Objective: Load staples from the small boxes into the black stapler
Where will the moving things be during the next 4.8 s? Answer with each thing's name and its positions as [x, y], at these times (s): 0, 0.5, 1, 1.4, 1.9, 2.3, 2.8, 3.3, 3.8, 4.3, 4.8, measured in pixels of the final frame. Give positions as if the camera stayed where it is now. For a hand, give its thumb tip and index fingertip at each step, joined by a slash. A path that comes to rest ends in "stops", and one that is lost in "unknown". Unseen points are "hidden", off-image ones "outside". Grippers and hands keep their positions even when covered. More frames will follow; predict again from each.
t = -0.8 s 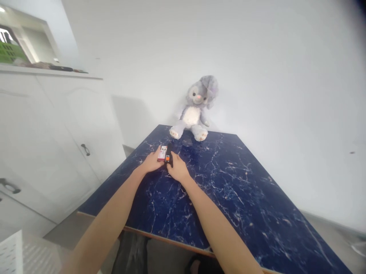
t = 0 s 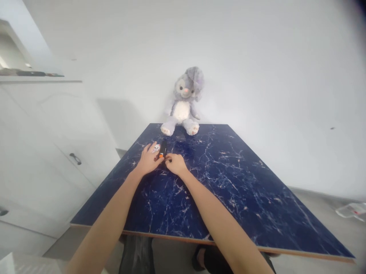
black stapler with orange button: [163, 149] [171, 150] [169, 153] [170, 153] [171, 152] [171, 153] [172, 153] [175, 151] [176, 152] [177, 151] [182, 159]
left hand: [163, 158]/[162, 151] [163, 155]/[164, 153] [162, 161]/[160, 154] [168, 157]/[163, 150] [168, 156]/[163, 149] [169, 156]/[164, 151] [171, 156]/[165, 149] [173, 155]/[168, 150] [177, 152]/[167, 147] [177, 152]/[170, 148] [172, 160]/[174, 156]
right hand: [169, 161]/[165, 158] [173, 156]/[177, 147] [176, 158]/[177, 155] [176, 158]/[178, 157] [178, 156]/[179, 156] [179, 157]/[179, 156] [178, 157]/[179, 155] [182, 156]/[184, 156] [182, 157]/[184, 157] [184, 155]/[187, 157] [187, 163]/[191, 162]

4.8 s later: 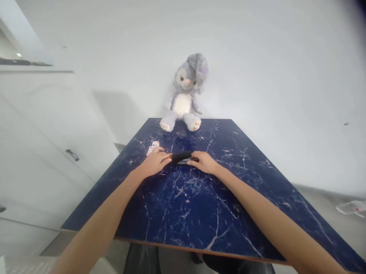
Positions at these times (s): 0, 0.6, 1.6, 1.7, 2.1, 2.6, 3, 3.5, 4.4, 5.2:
right hand: [187, 163]/[192, 162] [187, 166]/[195, 169] [190, 164]/[193, 163] [191, 164]/[193, 163] [194, 162]/[193, 161] [194, 165]/[191, 159] [193, 165]/[191, 157] [191, 163]/[193, 162] [197, 162]/[199, 162] [207, 153]/[205, 152]

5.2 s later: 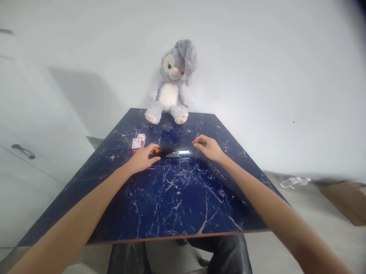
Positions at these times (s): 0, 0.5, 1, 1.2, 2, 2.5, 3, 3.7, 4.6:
red and white staple box: hidden hidden [139, 150] [146, 151] [154, 148] stops
red and white staple box: hidden hidden hidden hidden [141, 140] [165, 159] [168, 156] stops
left hand: [160, 158]/[160, 148] [159, 155]/[159, 146] [140, 146]/[135, 145] [146, 150]/[143, 145] [144, 143]/[145, 137] [166, 161]/[170, 158] [166, 159]/[166, 151] stops
right hand: [196, 146]/[194, 145] [184, 151]/[183, 148] [184, 154]/[184, 150] [184, 154]/[184, 150] [191, 150]/[185, 148] [170, 168]/[171, 159] [177, 159]/[177, 155] [184, 152]/[183, 144] [184, 151]/[182, 152]

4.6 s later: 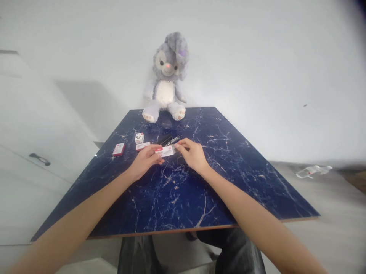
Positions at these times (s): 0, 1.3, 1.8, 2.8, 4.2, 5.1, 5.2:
black stapler with orange button: [168, 141] [168, 141] [168, 141] [158, 147] stops
red and white staple box: [165, 151] [165, 154] [148, 165] stops
left hand: [162, 154]/[161, 148] [163, 156]/[161, 149] [143, 147]/[143, 146] [156, 154]/[150, 135] [150, 157]/[150, 148] [139, 151]/[142, 142] [139, 156]/[144, 147]
right hand: [177, 145]/[176, 147] [171, 153]/[168, 149] [181, 148]/[181, 140] [170, 150]/[172, 151] [167, 152]/[173, 136] [164, 150]/[167, 137] [165, 150]/[168, 137]

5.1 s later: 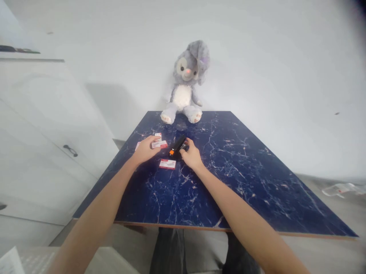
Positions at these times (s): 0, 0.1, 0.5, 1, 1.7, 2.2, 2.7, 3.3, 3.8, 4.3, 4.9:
black stapler with orange button: [177, 146] [177, 147] [179, 149] [180, 149] [178, 161] [188, 152] [186, 149] [185, 153] [184, 154] [192, 156] [193, 156]
red and white staple box: [159, 144] [161, 150] [156, 148] [147, 137] [158, 156] [161, 139] [174, 151] [194, 168] stops
red and white staple box: [168, 164] [168, 164] hidden hidden hidden hidden [187, 165] [184, 169] [189, 177] stops
left hand: [160, 150]/[162, 141] [161, 155]/[164, 146] [154, 153]/[155, 145] [153, 135]/[146, 132] [162, 157]/[158, 153] [162, 142]/[153, 131] [195, 176]/[199, 162] [173, 150]/[173, 145] [181, 159]/[180, 151] [180, 157]/[180, 153] [182, 163]/[179, 157]
right hand: [183, 151]/[186, 139] [183, 151]/[186, 139] [184, 150]/[184, 141] [183, 146]/[184, 142] [177, 166]/[180, 152] [194, 147]/[192, 139] [203, 138]/[197, 137] [193, 160]/[194, 144] [193, 177]/[192, 173] [199, 162]/[202, 158] [202, 162]/[205, 161]

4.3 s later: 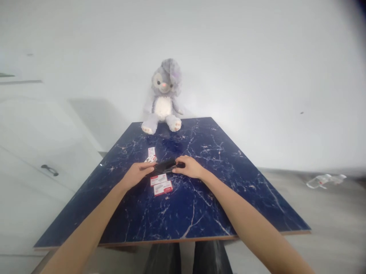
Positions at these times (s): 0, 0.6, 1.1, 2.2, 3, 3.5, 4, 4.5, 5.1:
red and white staple box: [163, 188] [163, 188] [163, 188] [163, 188] [162, 176] [159, 171] stops
left hand: [154, 168]/[156, 164] [156, 173]/[155, 168] [156, 172]/[156, 169] [153, 170]/[154, 164] [154, 171]/[163, 168] [154, 168]/[157, 167] [153, 168]/[156, 167] [155, 171]/[157, 170] [156, 171]/[158, 170]
right hand: [174, 171]/[177, 167] [176, 171]/[179, 169] [176, 173]/[180, 169] [180, 167]/[179, 163] [168, 182]/[166, 169] [171, 177]/[169, 166] [174, 174]/[170, 168] [176, 171]/[175, 171] [176, 167]/[174, 167]

